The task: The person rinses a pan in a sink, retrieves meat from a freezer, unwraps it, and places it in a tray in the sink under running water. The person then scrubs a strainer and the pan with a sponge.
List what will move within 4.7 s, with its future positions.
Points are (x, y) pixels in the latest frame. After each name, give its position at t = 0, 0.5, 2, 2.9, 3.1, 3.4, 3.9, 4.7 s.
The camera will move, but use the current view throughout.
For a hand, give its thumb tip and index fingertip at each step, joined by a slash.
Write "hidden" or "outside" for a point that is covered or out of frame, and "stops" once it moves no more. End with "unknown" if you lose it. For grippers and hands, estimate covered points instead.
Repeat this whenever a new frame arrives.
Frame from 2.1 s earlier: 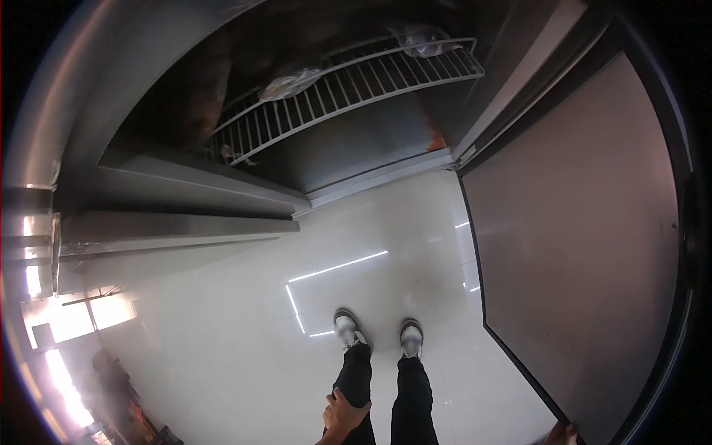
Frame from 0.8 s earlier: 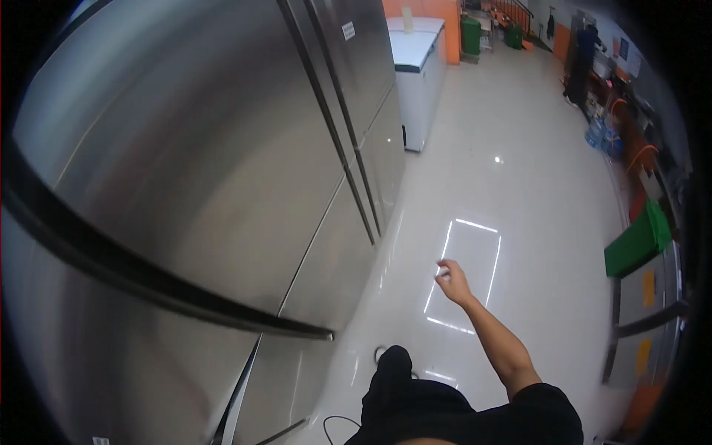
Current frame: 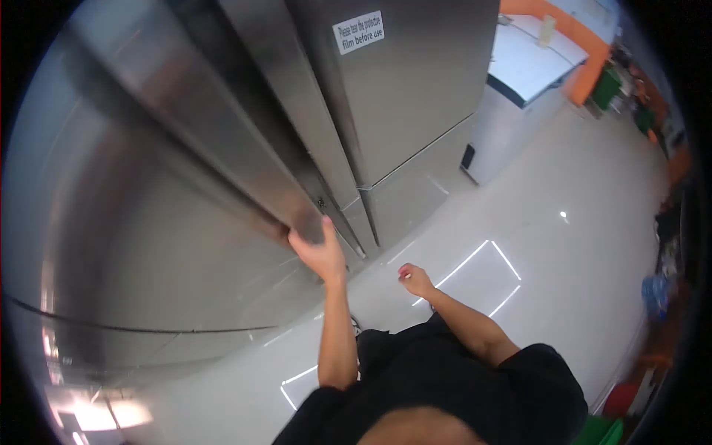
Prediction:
large stainless steel freezer door: (156, 222) (155, 416) (87, 358) stops
pack of frozen pink meat: hidden (126, 219) (126, 219) (105, 216) (103, 206) (104, 199) (110, 198) (134, 205)
translucent plastic wrapping bag: hidden (121, 221) (121, 221) (102, 216) (100, 206) (101, 199) (108, 198) (132, 206)
plastic carrier bag of brownish food: hidden (99, 218) (99, 218) (93, 203) (87, 191) (87, 192) (97, 191) (112, 190)
left hand: (329, 225)/(298, 227) outside (113, 243)/(105, 237) (80, 210)/(80, 206) (74, 201)/(74, 198) (75, 198)/(74, 194) (78, 199)/(78, 195) (96, 213)/(90, 210)
right hand: (399, 278)/(399, 273) (373, 328)/(370, 325) (146, 252)/(144, 245) (106, 202)/(101, 196) (101, 189)/(100, 178) (97, 176)/(102, 167) (105, 175)/(106, 162) (130, 196)/(142, 184)

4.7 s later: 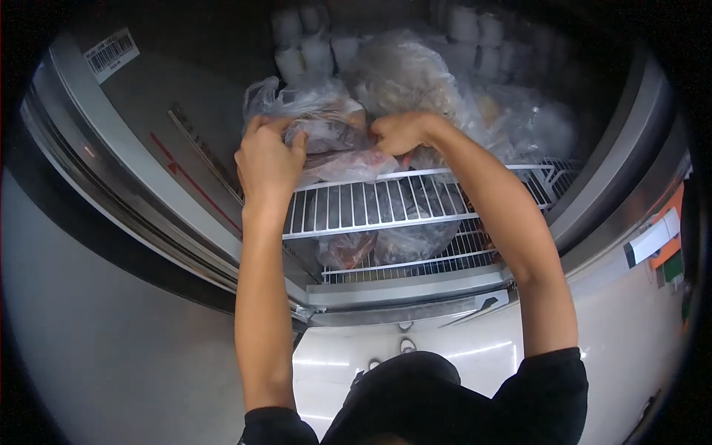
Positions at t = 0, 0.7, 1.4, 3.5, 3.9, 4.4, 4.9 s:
large stainless steel freezer door: (128, 328) (128, 328) (128, 328) (128, 328) (186, 409) outside hidden
pack of frozen pink meat: (350, 165) (355, 106) (376, 25) (471, 380) (495, 431) outside (581, 444)
translucent plastic wrapping bag: (350, 165) (355, 104) (363, 33) (474, 378) (499, 430) outside outside
plastic carrier bag of brownish food: (311, 115) (284, 72) (320, 143) (305, 135) hidden hidden hidden
left hand: (303, 136)/(288, 122) (285, 92)/(279, 96) (298, 153)/(278, 158) (293, 432)/(297, 422) outside outside (560, 341)/(553, 334)
right hand: (369, 154)/(377, 147) (405, 88)/(406, 71) (440, 15)/(459, 11) (484, 387)/(495, 374) (499, 438)/(509, 428) outside outside

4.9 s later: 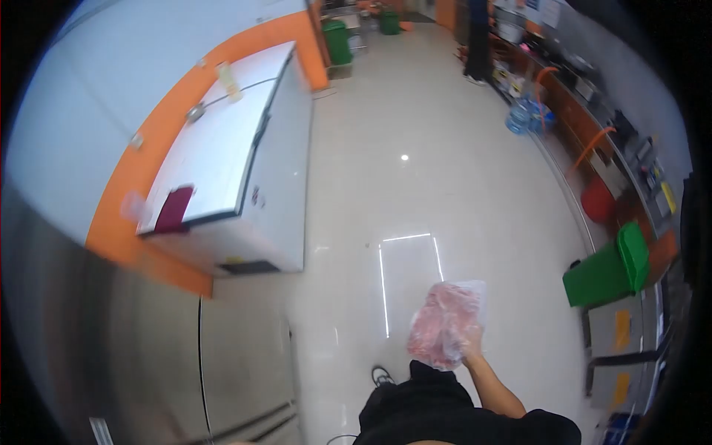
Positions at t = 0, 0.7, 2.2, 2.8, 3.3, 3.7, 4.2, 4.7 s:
pack of frozen pink meat: (443, 326) (415, 127) (401, 23) (380, 13) (371, 5) (358, 4) (351, 6) (348, 7)
translucent plastic wrapping bag: (447, 323) (421, 124) (405, 22) (381, 13) (367, 8) (360, 9) (351, 15) (337, 29)
left hand: (235, 415)/(227, 421) (395, 129)/(400, 130) (396, 23)/(397, 24) (374, 14)/(375, 16) (357, 12)/(360, 13) (357, 14)/(354, 14) (345, 18)/(344, 18) (335, 29)/(333, 30)
right hand: (448, 330)/(454, 336) (420, 128)/(422, 124) (410, 19)/(412, 15) (385, 12)/(384, 12) (375, 4)/(374, 5) (362, 3)/(361, 4) (353, 5)/(353, 6) (351, 4)/(350, 6)

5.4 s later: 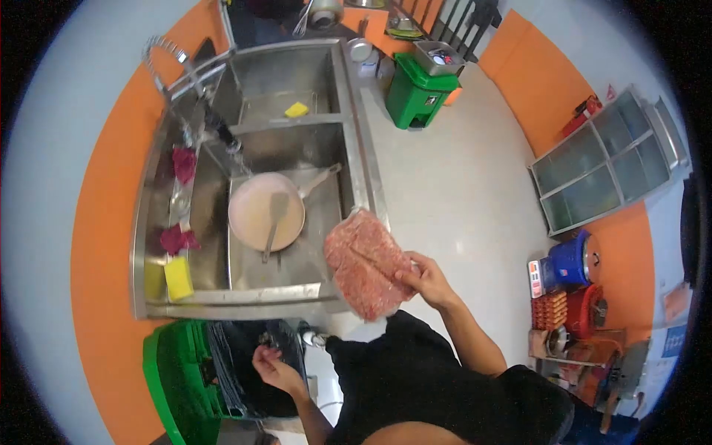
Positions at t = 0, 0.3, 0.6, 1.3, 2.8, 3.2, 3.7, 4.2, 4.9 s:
pack of frozen pink meat: (367, 265) (413, 221) (443, 175) (431, 57) (326, 3) outside outside (313, 10) (301, 70)
left hand: (269, 352)/(264, 344) (394, 251)/(368, 241) (424, 199)/(406, 191) (426, 62)/(417, 62) (325, 29)/(316, 37) (314, 24)/(300, 32) (315, 15)/(310, 25) (305, 37)/(300, 42) (293, 86)/(288, 92)
right hand: (399, 274)/(396, 263) (430, 237)/(421, 222) (456, 197)/(443, 185) (438, 74)/(437, 77) (362, 10)/(360, 11) (408, 31)/(408, 33) (403, 33)/(402, 35) outside outside

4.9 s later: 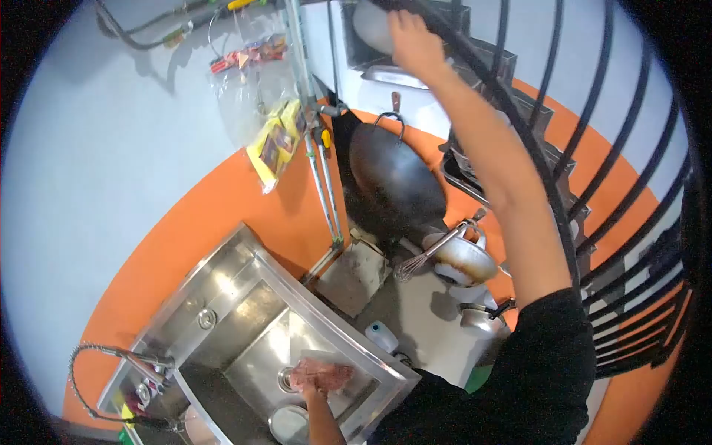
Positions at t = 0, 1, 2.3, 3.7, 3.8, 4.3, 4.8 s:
pack of frozen pink meat: (320, 375) hidden (336, 380) stops
round aluminium pot: (384, 28) (394, 31) hidden (382, 60) (382, 63) (383, 57) (376, 51)
rectangular steel tray: (395, 77) (400, 81) (264, 338) (278, 440) (279, 436) (282, 438) outside
left hand: (308, 374)/(307, 367) (403, 76)/(403, 82) (221, 426)/(214, 406) outside outside outside outside
right hand: (397, 41)/(398, 18) (402, 25)/(401, 25) (393, 29)/(391, 31) (380, 59)/(389, 37) (376, 58)/(383, 42) (367, 51)/(373, 36) (354, 53)/(366, 22)

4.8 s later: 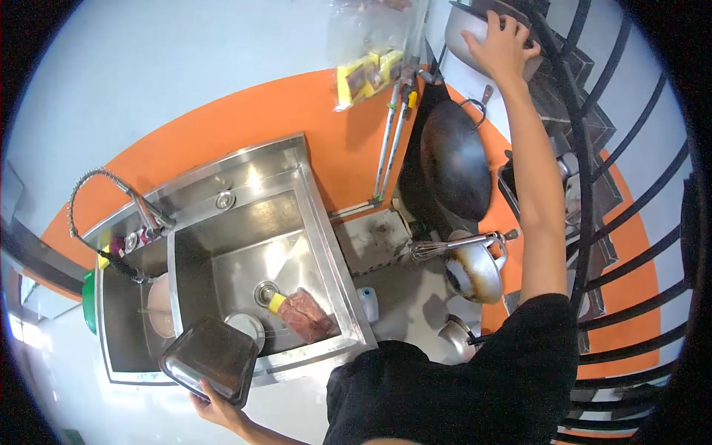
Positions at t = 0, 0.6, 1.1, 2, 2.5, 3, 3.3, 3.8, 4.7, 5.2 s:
pack of frozen pink meat: (306, 315) (306, 315) (306, 315) (306, 315) (306, 315) (287, 304) (272, 303) (272, 303) (278, 297) (273, 296)
rectangular steel tray: (211, 359) (223, 284) (219, 276) (220, 275) (204, 259) (204, 263) (219, 274) (227, 274) (211, 255) (211, 255)
black and chrome faucet sprayer: (125, 268) (125, 268) (125, 268) (154, 263) (166, 272) (163, 275) (164, 278) (158, 273) stops
left hand: (200, 382)/(197, 379) (267, 316)/(262, 303) (134, 276)/(113, 281) (150, 251)/(153, 252) (157, 261)/(160, 259) (151, 261)/(156, 262) (151, 263)/(156, 264) (146, 259)/(151, 261) stops
right hand: (467, 31)/(488, 12) (269, 257)/(285, 229) (254, 295)/(262, 286) (254, 298)/(259, 289) (213, 285)/(216, 286) (269, 312)/(271, 302) (252, 315)/(257, 310) (272, 278)/(273, 270) (280, 307)/(281, 294) (286, 292)/(285, 285)

